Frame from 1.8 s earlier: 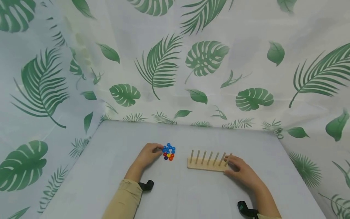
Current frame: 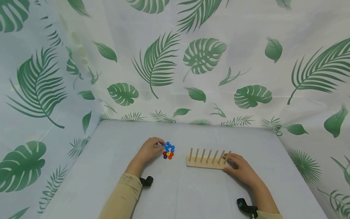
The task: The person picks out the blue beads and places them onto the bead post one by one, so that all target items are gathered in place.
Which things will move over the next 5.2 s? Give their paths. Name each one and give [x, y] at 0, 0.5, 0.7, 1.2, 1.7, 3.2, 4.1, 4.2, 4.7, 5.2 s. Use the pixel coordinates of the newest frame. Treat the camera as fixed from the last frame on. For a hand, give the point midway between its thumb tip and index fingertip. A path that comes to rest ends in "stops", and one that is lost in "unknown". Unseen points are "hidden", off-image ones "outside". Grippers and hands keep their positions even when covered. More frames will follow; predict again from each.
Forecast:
blue bead: [164, 145] [172, 141] [177, 142] [189, 146] [191, 147] [190, 157] [190, 160] stops
left hand: [170, 145] [180, 142] [185, 143] [195, 146] [198, 144] [197, 153] [197, 156] [197, 155] [182, 143] [168, 141]

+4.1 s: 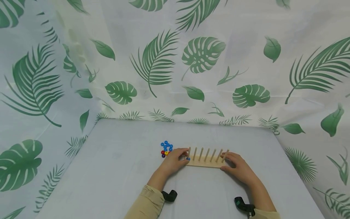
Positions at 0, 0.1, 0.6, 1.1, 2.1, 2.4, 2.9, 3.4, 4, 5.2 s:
blue bead: [162, 144] [162, 144] [162, 144] [162, 144] [162, 144] [162, 144] [160, 141] [165, 138] [179, 140] [189, 146]
left hand: [195, 155] [195, 154] [181, 142] [166, 140] [169, 144] [168, 143] [167, 141] [172, 138] [186, 140] [196, 146]

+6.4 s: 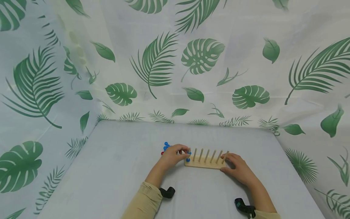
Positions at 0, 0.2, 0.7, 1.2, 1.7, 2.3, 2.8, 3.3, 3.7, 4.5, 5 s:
left hand: [196, 152] [195, 154] [195, 156] [194, 158] [195, 158] [195, 156] [178, 145] [169, 147] [170, 148] [167, 146] [167, 147]

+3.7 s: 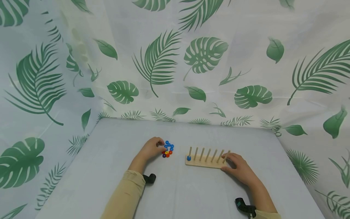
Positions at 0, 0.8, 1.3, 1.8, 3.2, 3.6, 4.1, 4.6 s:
blue bead: [165, 146] [161, 145] [161, 145] [160, 144] [185, 142] [189, 144] [191, 147] [191, 150]
left hand: [171, 146] [168, 144] [168, 146] [167, 144] [191, 143] [196, 145] [197, 147] [197, 150]

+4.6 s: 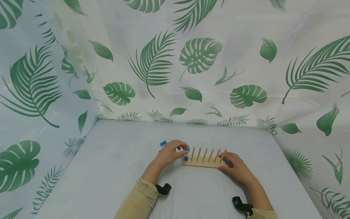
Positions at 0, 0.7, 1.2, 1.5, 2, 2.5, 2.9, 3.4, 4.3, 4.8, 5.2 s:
blue bead: [188, 150] [187, 153] [186, 156] stops
blue bead: [169, 149] [169, 149] [169, 149] [169, 149] [169, 149] [169, 149] [169, 149] [169, 149] [159, 143] stops
left hand: [194, 150] [194, 153] [193, 156] [193, 156] [193, 156] [189, 152] [174, 144] [170, 148] [165, 143] stops

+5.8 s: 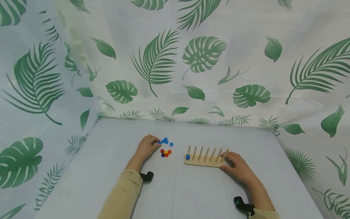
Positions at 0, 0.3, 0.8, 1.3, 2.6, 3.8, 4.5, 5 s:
blue bead: [160, 143] [159, 142] [161, 141] [168, 139] [189, 145] [188, 153] stops
left hand: [166, 143] [166, 143] [167, 142] [176, 140] [196, 145] [195, 154] stops

